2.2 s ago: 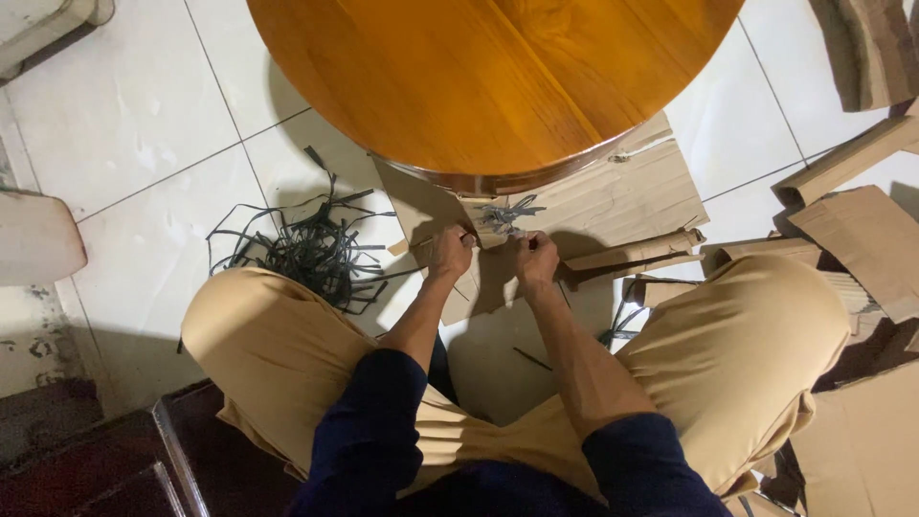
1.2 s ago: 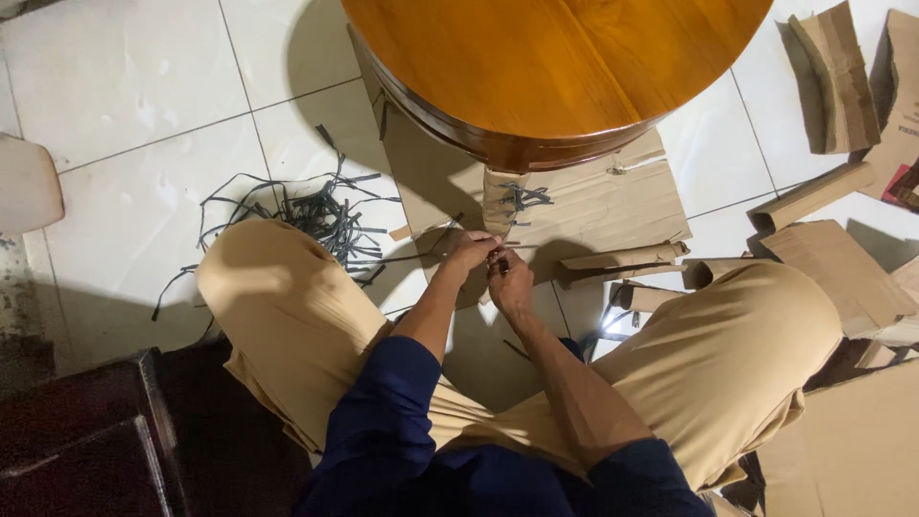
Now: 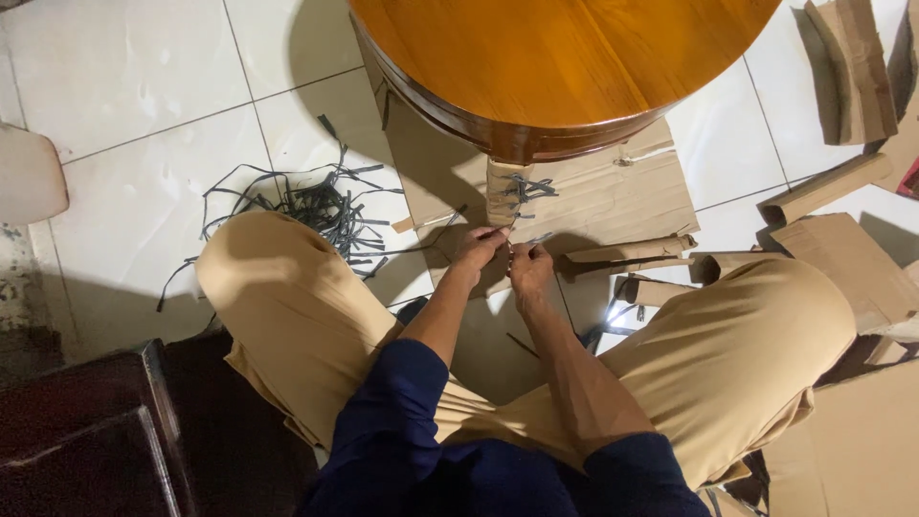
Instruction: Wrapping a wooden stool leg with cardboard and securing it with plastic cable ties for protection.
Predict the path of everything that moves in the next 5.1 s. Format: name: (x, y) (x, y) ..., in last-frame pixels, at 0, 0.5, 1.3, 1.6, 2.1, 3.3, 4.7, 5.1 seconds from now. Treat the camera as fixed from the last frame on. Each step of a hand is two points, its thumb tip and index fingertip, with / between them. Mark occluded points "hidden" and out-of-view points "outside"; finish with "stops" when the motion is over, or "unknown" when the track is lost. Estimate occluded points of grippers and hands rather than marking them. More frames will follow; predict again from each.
left hand: (512, 229)/(499, 232) (510, 234)/(505, 234) (503, 227)/(495, 237) (505, 227)/(499, 237) (505, 229)/(504, 240) (497, 220)/(483, 227) (476, 227)/(483, 230) (468, 234)/(473, 238)
right hand: (517, 246)/(515, 251) (523, 234)/(520, 241) (516, 238)/(510, 240) (506, 237)/(501, 239) (510, 232)/(509, 236) (509, 237)/(507, 240) (562, 221)/(548, 217) (549, 208)/(553, 206)

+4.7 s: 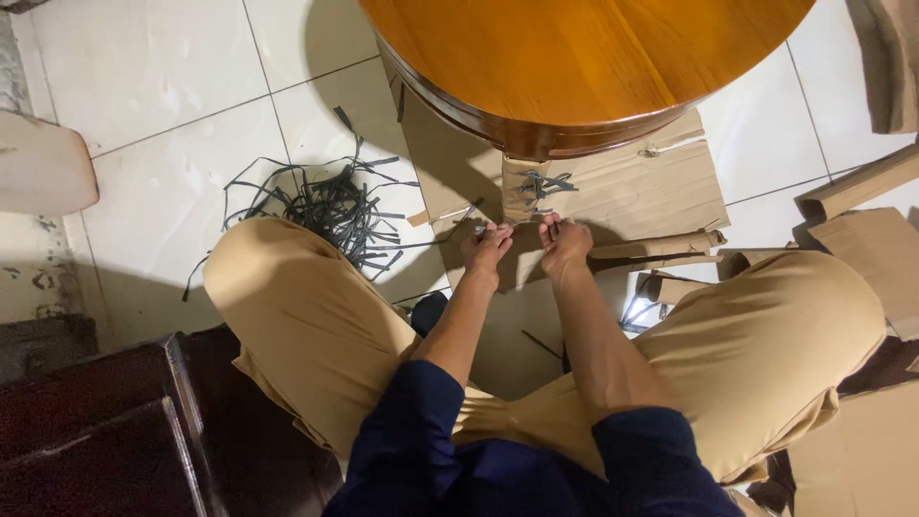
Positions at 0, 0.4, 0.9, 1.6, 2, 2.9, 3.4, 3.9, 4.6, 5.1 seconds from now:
left hand: (490, 224)/(497, 228) (482, 232)/(486, 235) (516, 236)/(511, 240) (514, 234)/(514, 234) (520, 229)/(514, 229) (521, 226)/(515, 228) (525, 230)/(519, 228) (517, 233)/(512, 230) (518, 240)/(520, 234) (503, 235)/(503, 232)
right hand: (578, 220)/(564, 216) (565, 207)/(570, 205) (554, 211)/(563, 203) (530, 231)/(538, 229) (535, 233)/(536, 236) (530, 241)/(526, 247) (526, 237)/(523, 246) (529, 235)/(526, 242) (530, 232)/(528, 236) (541, 226)/(538, 228)

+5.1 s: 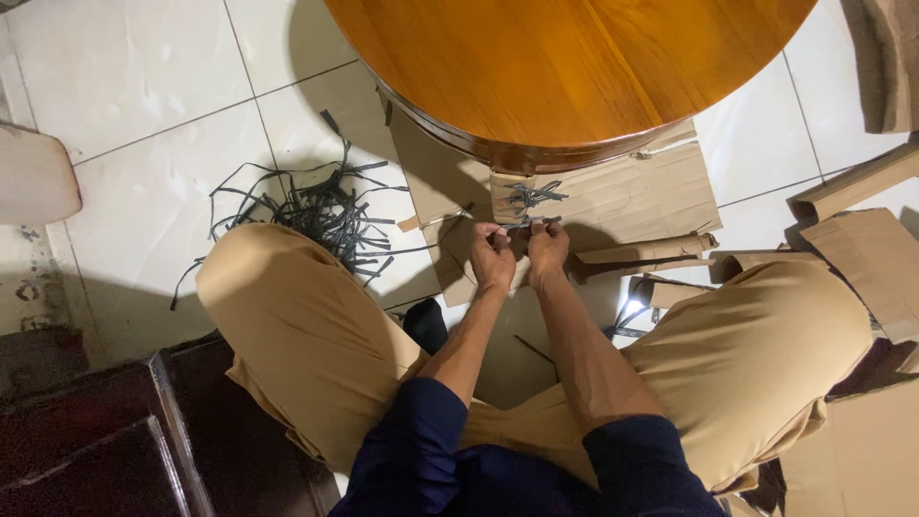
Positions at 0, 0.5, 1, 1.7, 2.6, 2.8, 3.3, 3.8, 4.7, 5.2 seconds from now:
dark plastic tie strip: (435, 244) (435, 244) (435, 244) (435, 244) (435, 244) (438, 261) (480, 262) (515, 261) (503, 254) (509, 242)
left hand: (499, 232)/(498, 229) (483, 238)/(475, 228) (447, 243)/(438, 244) (450, 246)/(424, 243) (418, 241)/(379, 245) (414, 244)/(383, 257) (476, 253)/(469, 247) (516, 260)/(516, 254) (480, 241)/(471, 243) (487, 230)/(485, 233)
right hand: (537, 220)/(534, 223) (556, 217)/(557, 226) (538, 239)/(540, 243) (532, 247)/(532, 249) (518, 254)/(520, 253) (516, 254)/(517, 254) (509, 252)/(509, 254) (539, 252)/(532, 255) (525, 251)/(519, 244) (544, 240)/(545, 242)

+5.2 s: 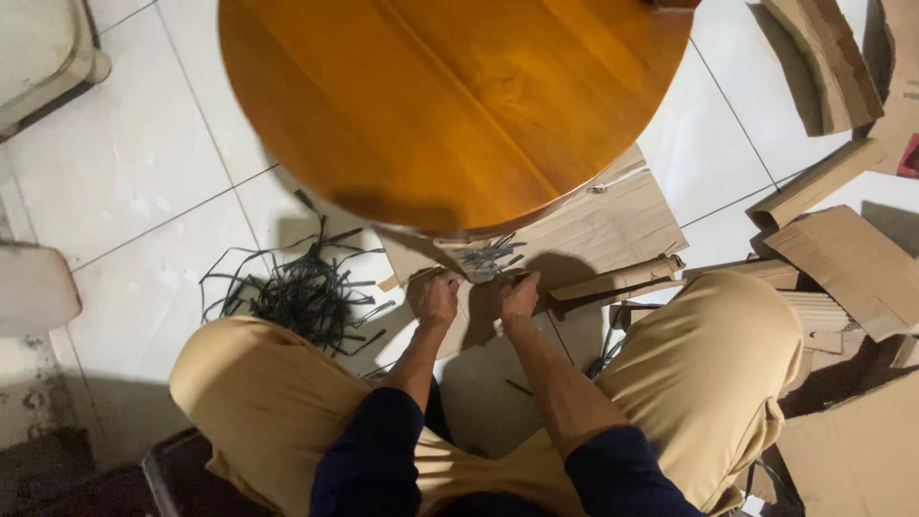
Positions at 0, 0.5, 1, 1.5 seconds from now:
left hand: (460, 272)/(461, 274) (462, 292)/(468, 288) (465, 298)/(467, 295) (471, 315)/(477, 319)
right hand: (517, 275)/(520, 276) (495, 292)/(489, 285) stops

